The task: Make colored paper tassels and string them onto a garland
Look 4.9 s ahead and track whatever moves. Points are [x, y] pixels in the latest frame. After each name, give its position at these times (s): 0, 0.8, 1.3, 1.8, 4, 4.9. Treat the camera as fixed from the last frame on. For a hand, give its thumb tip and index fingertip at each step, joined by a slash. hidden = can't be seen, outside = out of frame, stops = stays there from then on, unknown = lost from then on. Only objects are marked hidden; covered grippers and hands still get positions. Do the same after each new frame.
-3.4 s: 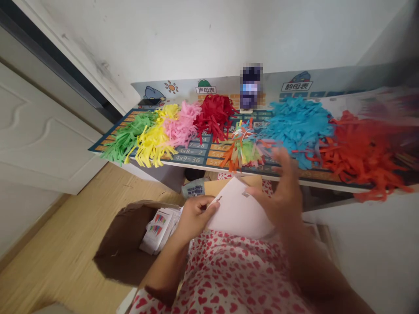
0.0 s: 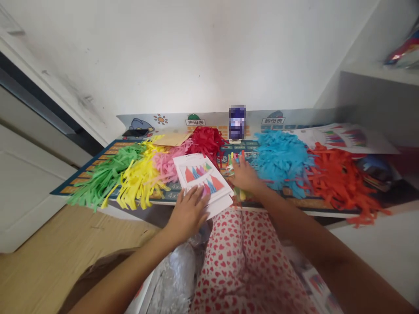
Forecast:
white packet printed with colorful garlands: [203, 184] [211, 173] [213, 173] [216, 177] [240, 231] [266, 250]
multicolored tassel bundle: [238, 176] [245, 206] [251, 225] [246, 230] hidden [263, 225]
left hand: [206, 212]/[211, 197] [217, 192]/[219, 180] [218, 193]/[221, 180] [221, 198]/[223, 185] [213, 237]/[210, 218] [251, 209]/[251, 212]
right hand: [228, 175]/[233, 157] [243, 218]/[232, 206] [243, 206]/[230, 192] [231, 214]/[227, 196] [297, 230]/[291, 216] [263, 207]/[259, 211]

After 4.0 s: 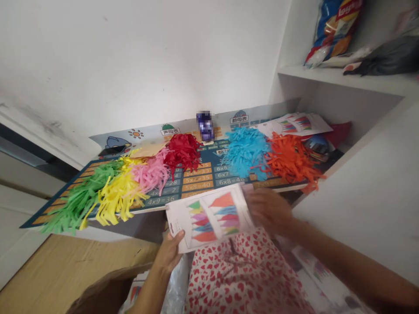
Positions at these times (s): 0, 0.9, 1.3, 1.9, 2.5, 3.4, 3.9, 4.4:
white packet printed with colorful garlands: [211, 218] [235, 230] [237, 226] [234, 225] [230, 233] [230, 235] [226, 235] [228, 240]
multicolored tassel bundle: hidden [232, 210] [230, 209] [230, 214] [226, 215] [226, 213] [221, 220] [224, 226]
left hand: [188, 228]/[189, 215] [221, 198]/[222, 200] [219, 199]/[219, 203] [217, 202]/[219, 205] [222, 202]/[227, 205] [209, 207]/[212, 206] [217, 201]/[207, 216] [224, 211]/[210, 225]
right hand: [252, 205]/[248, 195] [231, 194]/[229, 198] [235, 193]/[239, 199] [238, 193]/[239, 196] [236, 198]/[230, 200] [244, 199]/[235, 200] [241, 204]/[232, 205] [235, 205]/[237, 211]

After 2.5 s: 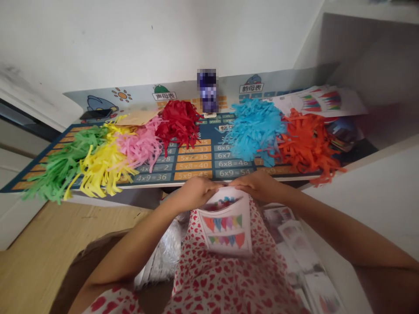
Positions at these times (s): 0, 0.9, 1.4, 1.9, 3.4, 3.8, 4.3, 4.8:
white packet printed with colorful garlands: [225, 223] [225, 224] [221, 226] [223, 233] [230, 229] [231, 231] stops
multicolored tassel bundle: [223, 203] [223, 201] [217, 209] [220, 217] [231, 214] [232, 219] stops
left hand: [219, 190]/[225, 192] [204, 193]/[208, 192] [214, 188]/[202, 202] [221, 201]/[204, 213] [208, 213]/[216, 201] [208, 220]/[200, 202] [209, 227]/[208, 213] [210, 219]/[209, 219]
right hand: [236, 186]/[228, 187] [245, 187]/[235, 187] [242, 194]/[231, 193] [235, 196]/[236, 201] [244, 221]/[257, 195] [245, 231]/[258, 208] [245, 229]/[256, 214] [250, 218]/[258, 210]

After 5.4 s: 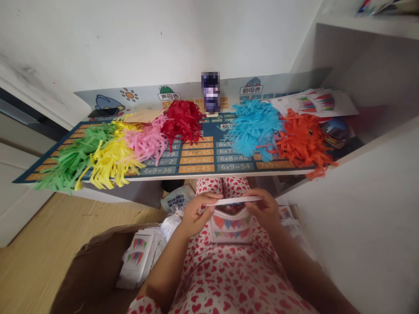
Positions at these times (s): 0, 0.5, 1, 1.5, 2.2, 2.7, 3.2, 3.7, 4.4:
multicolored tassel bundle: [231, 208] [231, 198] [231, 200] hidden hidden hidden hidden hidden hidden
left hand: [213, 205]/[218, 200] [223, 192]/[231, 188] [226, 207]/[229, 190] [225, 199]/[224, 191] [226, 205]/[230, 199] [220, 203]/[219, 201] [220, 205]/[218, 198] [221, 205]/[220, 203] [217, 205]/[220, 206]
right hand: [245, 201]/[246, 195] [238, 190]/[237, 192] [242, 198]/[244, 180] [243, 203]/[246, 190] [249, 203]/[248, 199] [251, 197]/[247, 196] [248, 201]/[243, 199] [247, 203]/[239, 200] [241, 202]/[240, 202]

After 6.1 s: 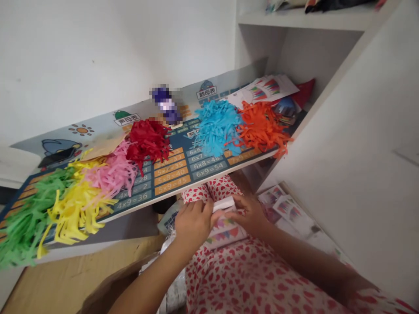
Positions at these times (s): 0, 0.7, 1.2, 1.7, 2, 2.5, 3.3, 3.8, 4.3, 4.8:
white packet printed with colorful garlands: [224, 224] [228, 226] [225, 226] [224, 226] [225, 226] [224, 226] [227, 227] [228, 225] [233, 223] [231, 227]
left hand: [222, 212]/[210, 202] [230, 209]/[234, 197] [224, 205]/[233, 197] [223, 206]/[235, 198] [223, 207]/[236, 198] [223, 209]/[234, 200] [227, 212]/[231, 202] [226, 216]/[229, 208] [225, 231]/[230, 219] [225, 239]/[229, 226]
right hand: [226, 215]/[226, 204] [227, 211]/[225, 206] [226, 211]/[223, 204] [225, 211]/[223, 205] [225, 212]/[222, 204] [225, 212]/[222, 204] [225, 216]/[221, 206] [225, 220]/[219, 206] [229, 230]/[221, 211] [228, 236]/[220, 217]

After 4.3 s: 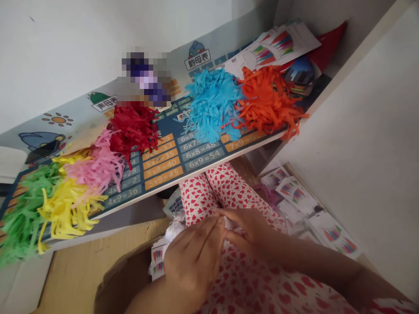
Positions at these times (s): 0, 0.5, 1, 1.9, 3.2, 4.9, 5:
white packet printed with colorful garlands: [228, 227] [227, 231] [224, 225] [219, 235] [209, 235] hidden hidden
left hand: [219, 239]/[225, 225] [218, 250]/[224, 232] [218, 237]/[219, 225] [213, 235]/[217, 221] [207, 232]/[203, 217] unknown
right hand: [225, 233]/[216, 212] [225, 238]/[214, 218] [225, 232]/[218, 216] [225, 221]/[219, 220] [223, 212]/[217, 213] unknown

